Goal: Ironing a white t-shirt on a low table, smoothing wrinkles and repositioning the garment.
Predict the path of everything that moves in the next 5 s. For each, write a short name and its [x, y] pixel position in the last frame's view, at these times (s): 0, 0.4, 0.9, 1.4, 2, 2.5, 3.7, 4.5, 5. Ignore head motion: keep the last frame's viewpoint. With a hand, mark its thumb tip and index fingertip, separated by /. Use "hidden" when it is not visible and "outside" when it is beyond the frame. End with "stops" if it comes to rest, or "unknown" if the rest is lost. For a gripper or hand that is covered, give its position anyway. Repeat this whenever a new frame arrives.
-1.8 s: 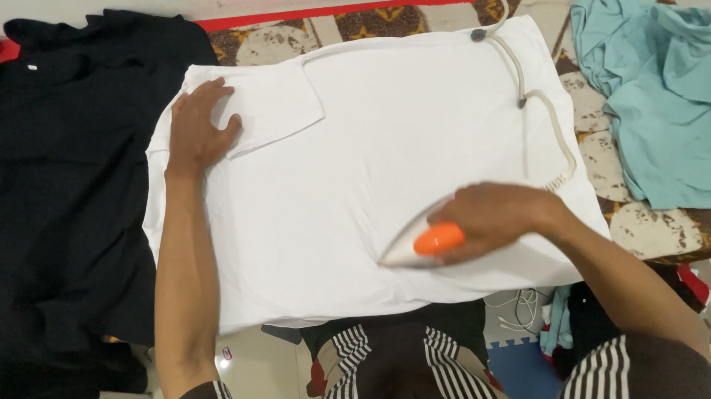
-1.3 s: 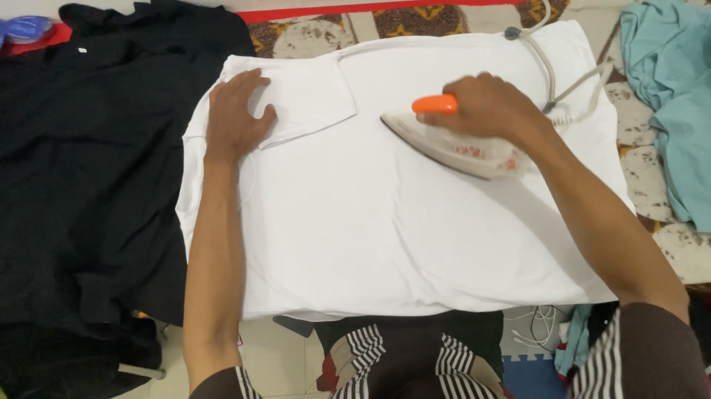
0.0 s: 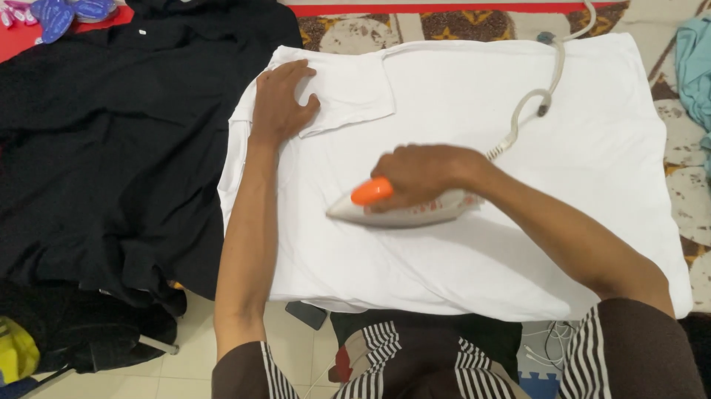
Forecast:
white iron with orange handle: [402, 201] [461, 263] [657, 122] [637, 202] outside outside [655, 35] stops
left hand: [312, 99]/[312, 76] [309, 97]/[310, 73] [311, 99]/[312, 75] [312, 99]/[312, 74] [316, 101]/[318, 75] [309, 98]/[306, 75] [277, 322]/[282, 329] [308, 222]/[291, 192] [327, 147]/[333, 138]
right hand: [372, 211]/[401, 198] [446, 298]/[464, 275] [644, 75]/[685, 112] [621, 198]/[663, 203] outside outside [442, 120]/[441, 89] [438, 123]/[437, 104] [397, 205]/[398, 185]

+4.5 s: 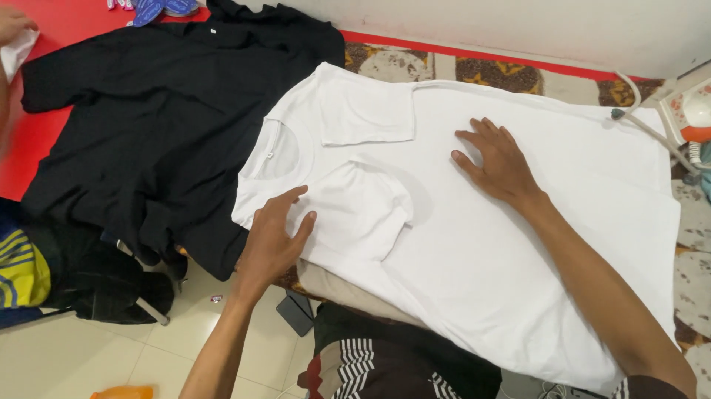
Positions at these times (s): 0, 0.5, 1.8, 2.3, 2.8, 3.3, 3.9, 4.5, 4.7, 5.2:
left hand: [313, 217]/[305, 188] [347, 157]/[354, 151] [352, 149]/[362, 136] [357, 137]/[362, 135] [357, 117]/[350, 143] [350, 147]/[357, 141] [339, 172]/[348, 165] [370, 167]/[373, 161] [376, 174]/[379, 169] [378, 196]/[381, 189]
right hand: [453, 157]/[456, 140] [399, 223]/[404, 206] [412, 205]/[424, 204] [415, 208]/[416, 202] [418, 208]/[415, 206] [421, 212]/[414, 204] [420, 211]/[411, 188] [397, 216]/[391, 174] [389, 215]/[365, 203] [390, 209]/[391, 186]

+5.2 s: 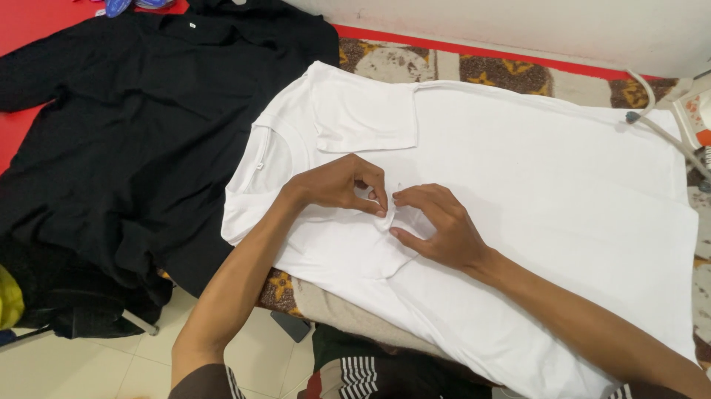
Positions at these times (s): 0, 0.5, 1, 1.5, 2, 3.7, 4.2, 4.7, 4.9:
white iron with orange handle: [695, 115] [695, 115] [695, 115] [695, 115] [695, 115] [695, 115] [695, 115] [547, 163] [432, 260]
left hand: [381, 215]/[385, 206] [391, 213]/[393, 205] [352, 155]/[351, 150] [376, 150]/[379, 142] [349, 169]/[352, 156] [346, 132]/[346, 134] [329, 121]/[334, 135] [307, 112]/[319, 131] [306, 111]/[318, 131]
right hand: [395, 228]/[396, 203] [400, 220]/[405, 210] [399, 218]/[398, 196] [408, 204]/[406, 189] [385, 281]/[369, 261] outside unknown

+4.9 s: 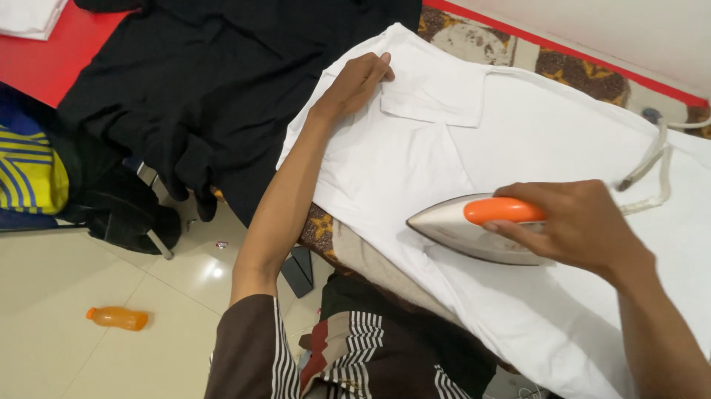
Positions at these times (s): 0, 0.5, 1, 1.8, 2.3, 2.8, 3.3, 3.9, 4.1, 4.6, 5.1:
white iron with orange handle: [494, 227] [433, 192] [406, 162] [462, 180] [480, 193] [440, 151] [452, 177] [467, 187] [467, 207] [462, 201] [463, 201]
left hand: [387, 58]/[388, 85] [386, 51]/[386, 83] [386, 49]/[385, 74] [391, 50]/[381, 89] [393, 51]/[385, 89] [398, 52]/[389, 91] [387, 42]/[381, 82] [377, 40]/[377, 80] stops
right hand: [495, 224]/[500, 198] [431, 202]/[438, 174] [380, 141]/[416, 124] [451, 192]/[454, 165] [475, 214]/[475, 182] [406, 131]/[434, 110] [444, 191]/[454, 158] [460, 194]/[472, 174] [472, 227]/[483, 204] [463, 220]/[482, 202] [461, 221]/[483, 203]

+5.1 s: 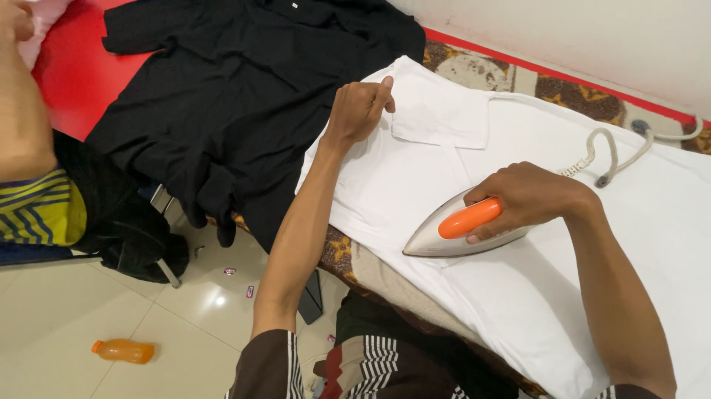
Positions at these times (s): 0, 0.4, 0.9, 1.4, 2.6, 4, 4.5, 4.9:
white iron with orange handle: [475, 224] [451, 214] [426, 193] [428, 194] [440, 231] [491, 207] [476, 185] [478, 206]
white t-shirt: [513, 233] [513, 233] [519, 223] [522, 230] [510, 231] [532, 246] stops
left hand: [390, 80]/[385, 115] [366, 118]/[358, 128] [339, 200]/[328, 195] [336, 193]/[331, 190] [321, 199]/[322, 182] [318, 199]/[337, 193] [321, 202]/[343, 206] [320, 206]/[337, 210]
right hand: [472, 243]/[491, 225] [435, 207]/[446, 201] [407, 190]/[418, 170] [415, 200]/[417, 182] [436, 243]/[427, 219] [471, 191]/[488, 183] [455, 160]/[472, 162] [462, 197]/[476, 189]

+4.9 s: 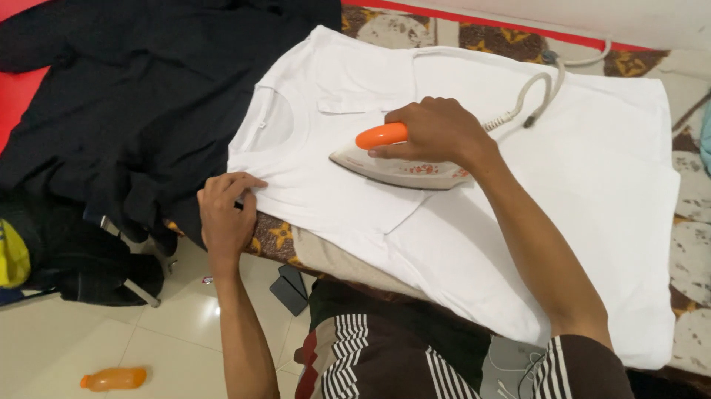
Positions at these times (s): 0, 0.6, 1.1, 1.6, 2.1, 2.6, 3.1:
white iron with orange handle: [400, 158] [390, 162] [509, 103] [523, 121] [543, 212] [641, 141] [599, 114]
left hand: [246, 190]/[265, 191] [295, 119]/[299, 87] [334, 80]/[326, 58] [371, 102]/[376, 78] [372, 106]/[375, 86] [372, 103]/[375, 83] [378, 106]/[379, 88]
right hand: [381, 152]/[397, 142] [360, 156]/[390, 142] [488, 78]/[514, 70] [505, 109]/[530, 109] [535, 215]/[536, 200] [637, 107]/[653, 126] [591, 80]/[609, 98]

